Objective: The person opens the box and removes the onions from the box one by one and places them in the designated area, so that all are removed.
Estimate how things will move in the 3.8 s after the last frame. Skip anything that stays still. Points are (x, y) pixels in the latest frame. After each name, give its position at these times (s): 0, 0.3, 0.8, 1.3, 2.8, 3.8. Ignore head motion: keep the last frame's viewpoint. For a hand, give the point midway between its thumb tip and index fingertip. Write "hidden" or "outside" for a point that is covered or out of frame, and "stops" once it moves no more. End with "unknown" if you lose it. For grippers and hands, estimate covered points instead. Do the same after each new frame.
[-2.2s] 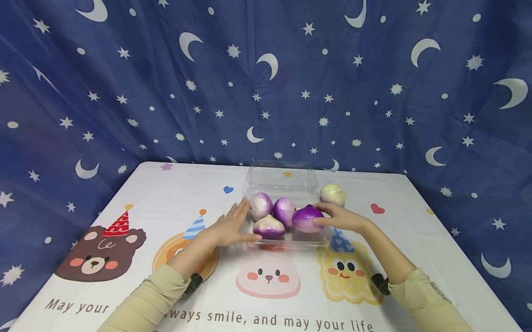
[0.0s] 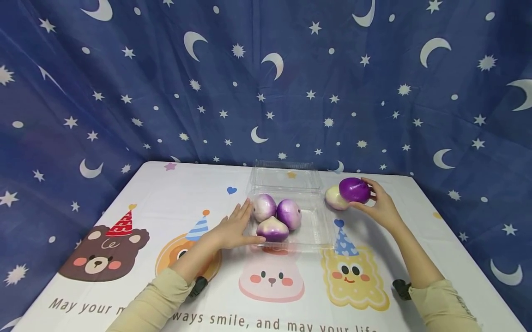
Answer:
deep purple onion: (354, 190) (360, 189) (363, 191) (364, 193) (364, 201) (369, 203)
right hand: (355, 190) (361, 190) (363, 190) (365, 193) (363, 198) (335, 185)

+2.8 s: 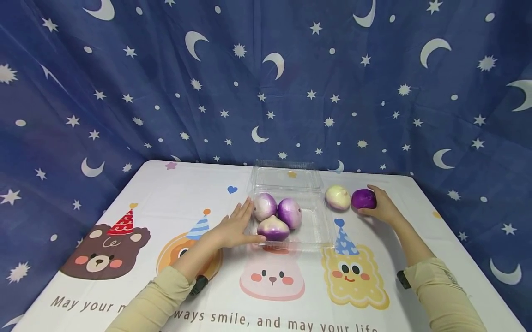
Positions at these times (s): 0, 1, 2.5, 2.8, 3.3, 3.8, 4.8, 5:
purple onion with pale base: (288, 213) (288, 213) (288, 213) (290, 213) (291, 214) (295, 212) (307, 203) (310, 201)
right hand: (363, 198) (335, 184) (286, 200) (283, 205) (284, 208) (287, 205) (303, 195) (307, 193)

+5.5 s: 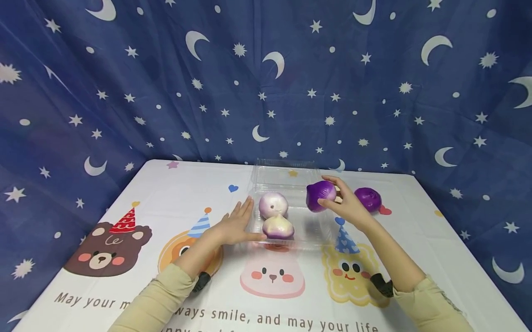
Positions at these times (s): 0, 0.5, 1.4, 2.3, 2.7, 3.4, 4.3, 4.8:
purple onion with pale base: (321, 196) (339, 193) (383, 184) (397, 180) (397, 182) (399, 188) (393, 199) (393, 203)
right hand: (320, 189) (338, 188) (385, 179) (399, 178) (399, 180) (400, 186) (394, 199) (397, 196)

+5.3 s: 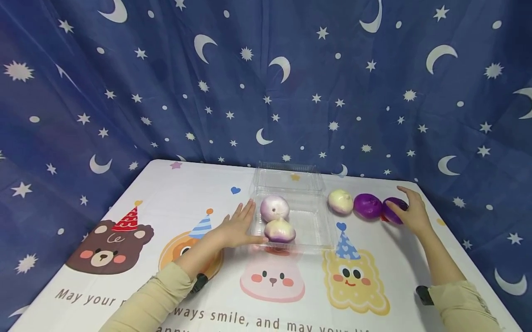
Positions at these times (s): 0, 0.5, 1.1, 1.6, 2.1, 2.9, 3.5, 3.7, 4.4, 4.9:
right hand: (393, 194) (379, 193) (342, 197) (320, 206) (303, 213) (292, 214) (283, 221) (280, 224) (281, 223) (286, 219)

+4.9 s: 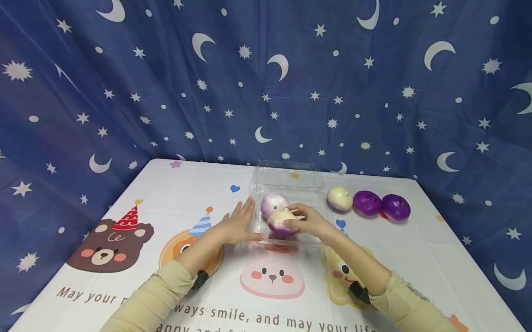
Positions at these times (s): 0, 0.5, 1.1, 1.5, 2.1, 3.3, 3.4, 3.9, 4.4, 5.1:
cream-topped purple onion: (283, 222) (288, 215) (307, 209) (324, 210) (352, 212) (349, 219) (348, 219) (346, 224) stops
right hand: (285, 217) (292, 211) (310, 204) (326, 206) (352, 210) (350, 217) (349, 217) stops

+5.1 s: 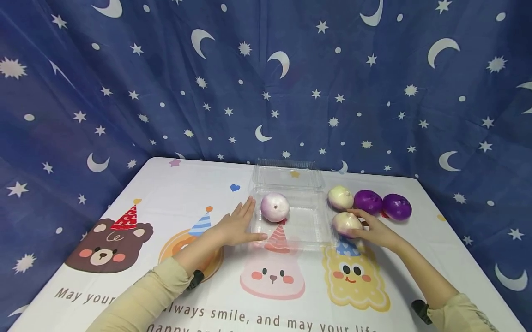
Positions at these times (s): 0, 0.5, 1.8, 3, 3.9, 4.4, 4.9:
right hand: (347, 220) (348, 214) (322, 200) (288, 199) (280, 200) (277, 203) (278, 213)

